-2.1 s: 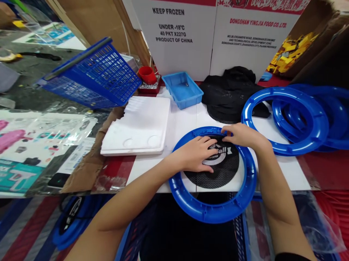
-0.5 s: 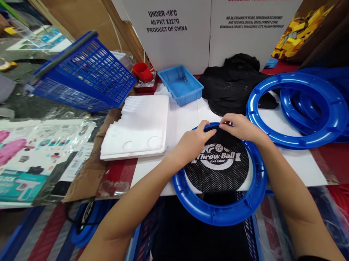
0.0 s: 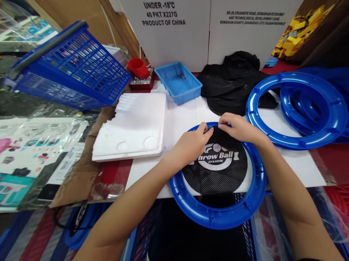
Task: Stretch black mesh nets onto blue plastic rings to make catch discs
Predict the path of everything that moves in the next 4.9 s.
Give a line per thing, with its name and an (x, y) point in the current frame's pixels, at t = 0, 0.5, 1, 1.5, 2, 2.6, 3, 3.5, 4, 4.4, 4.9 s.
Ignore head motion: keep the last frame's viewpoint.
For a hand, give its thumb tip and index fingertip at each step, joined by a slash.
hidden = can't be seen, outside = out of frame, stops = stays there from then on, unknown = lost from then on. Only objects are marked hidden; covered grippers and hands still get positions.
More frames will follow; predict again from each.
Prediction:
blue plastic ring: (218, 175) (218, 174) (218, 175) (218, 174) (217, 175) (217, 175) (217, 175) (217, 170) (216, 161) (214, 160) (213, 161)
black mesh net with Throw Ball logo: (215, 161) (215, 161) (216, 162) (216, 160) (214, 161) (214, 161) (214, 161) (215, 160) (210, 150) (210, 151) (210, 158)
left hand: (201, 140)/(212, 129) (205, 140)/(209, 134) (215, 154)/(211, 151) (216, 149)/(214, 147) (209, 139)/(216, 130) (211, 139)/(216, 130) (211, 138)/(214, 131) (212, 197)/(223, 177) (210, 166)/(213, 164) (218, 177)/(220, 167) (214, 194)/(218, 193)
right hand: (219, 126)/(220, 129) (219, 125)/(218, 129) (220, 129)/(219, 131) (220, 126)/(218, 131) (219, 125)/(217, 131) (219, 125)/(217, 130) (219, 125)/(217, 128) (219, 122)/(215, 125) (216, 137)/(212, 132) (222, 169)/(216, 168) (223, 189)/(216, 191)

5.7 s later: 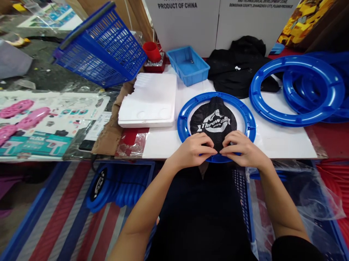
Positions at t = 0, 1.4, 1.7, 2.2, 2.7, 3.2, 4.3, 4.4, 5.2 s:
blue plastic ring: (216, 128) (219, 137) (221, 159) (215, 157) (215, 157) (214, 157) (212, 157) (212, 157) (227, 135)
black mesh net with Throw Ball logo: (214, 124) (215, 133) (218, 150) (214, 143) (214, 142) (213, 141) (212, 141) (212, 142) (222, 130)
left hand: (214, 152)/(217, 155) (201, 139)/(201, 127) (197, 137)/(210, 130) (214, 121)/(212, 121) (212, 118)/(213, 116) (210, 115)/(214, 116) (208, 117)/(215, 119) (208, 118)/(215, 119) (198, 118)/(195, 122)
right hand: (224, 153)/(220, 156) (211, 188)/(214, 188) (218, 125)/(215, 124) (216, 117)/(214, 120) (218, 114)/(214, 112) (217, 112)/(214, 111) (218, 113)/(213, 114) (219, 113)/(214, 114) (242, 99)/(244, 102)

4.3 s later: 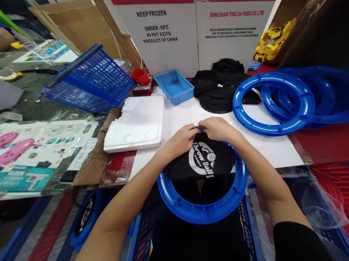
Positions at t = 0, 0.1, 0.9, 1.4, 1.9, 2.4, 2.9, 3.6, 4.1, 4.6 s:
blue plastic ring: (202, 175) (202, 175) (215, 151) (208, 162) (204, 172) stops
black mesh net with Throw Ball logo: (201, 158) (201, 158) (210, 145) (206, 159) (202, 164) (204, 167) (204, 166) (207, 164) stops
left hand: (195, 135)/(202, 136) (195, 135)/(202, 135) (185, 136)/(184, 140) (210, 144)/(213, 137) (210, 138)/(208, 135) (206, 134)/(205, 133) (206, 130)/(205, 130) (205, 127)/(205, 129) stops
right hand: (205, 130)/(200, 131) (206, 129)/(201, 131) (224, 115)/(227, 118) (220, 138)/(218, 139) (211, 135)/(212, 136) (209, 134)/(208, 132) (212, 130)/(211, 131) (216, 128)/(212, 130) stops

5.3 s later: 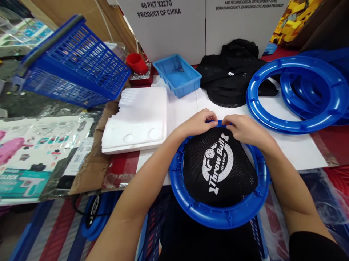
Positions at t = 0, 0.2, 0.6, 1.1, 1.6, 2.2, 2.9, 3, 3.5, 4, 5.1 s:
black mesh net with Throw Ball logo: (219, 166) (218, 165) (219, 174) (219, 174) (219, 170) (219, 169) (221, 168) (221, 168) (220, 171) (220, 165) (220, 164)
left hand: (217, 125)/(218, 125) (219, 131)/(217, 127) (206, 143)/(205, 136) (207, 138)/(205, 137) (207, 132)/(205, 133) (204, 131)/(204, 133) (204, 133)/(207, 132) (209, 131)/(210, 132) (215, 146)/(214, 138) (210, 126)/(209, 128) (209, 126)/(207, 128)
right hand: (229, 127)/(221, 128) (228, 125)/(224, 127) (235, 144)/(235, 135) (236, 143)/(240, 141) (240, 140)/(241, 140) (244, 134)/(247, 136) (244, 133)/(244, 136) (244, 132)/(243, 135) (234, 144)/(224, 135) (235, 129)/(235, 131) (234, 125)/(232, 128)

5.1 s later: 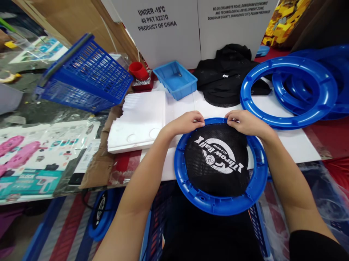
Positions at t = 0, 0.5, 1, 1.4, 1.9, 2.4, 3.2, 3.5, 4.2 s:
blue plastic ring: (221, 166) (221, 166) (221, 166) (221, 167) (219, 167) (218, 165) (220, 154) (225, 147) (213, 160)
black mesh net with Throw Ball logo: (216, 159) (217, 158) (217, 159) (217, 159) (215, 159) (214, 158) (217, 148) (223, 142) (210, 158)
left hand: (204, 124)/(204, 126) (207, 122)/(206, 124) (212, 138)/(217, 129) (215, 125)/(216, 125) (211, 122)/(214, 117) (211, 121)/(212, 119) (203, 121)/(203, 116) (202, 114)/(190, 123) (205, 128)/(199, 129)
right hand: (228, 122)/(227, 125) (228, 122)/(227, 126) (222, 127)/(220, 127) (221, 124)/(220, 126) (219, 122)/(221, 123) (219, 121)/(222, 123) (236, 110)/(234, 111) (229, 124)/(231, 124) (222, 129)/(226, 130)

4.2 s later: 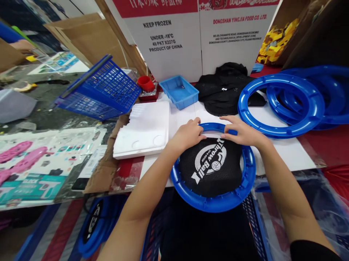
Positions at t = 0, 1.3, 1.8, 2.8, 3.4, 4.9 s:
black mesh net with Throw Ball logo: (210, 165) (214, 157) (213, 156) (212, 157) (213, 157) (214, 160)
left hand: (206, 136)/(200, 137) (199, 130)/(200, 129) (199, 126)/(200, 126) (198, 127)/(200, 127) (200, 126)/(203, 127) (204, 126)/(205, 121)
right hand: (222, 137)/(225, 138) (228, 132)/(231, 132) (230, 128)/(234, 131) (231, 129)/(235, 131) (230, 128)/(227, 129) (224, 126)/(223, 128)

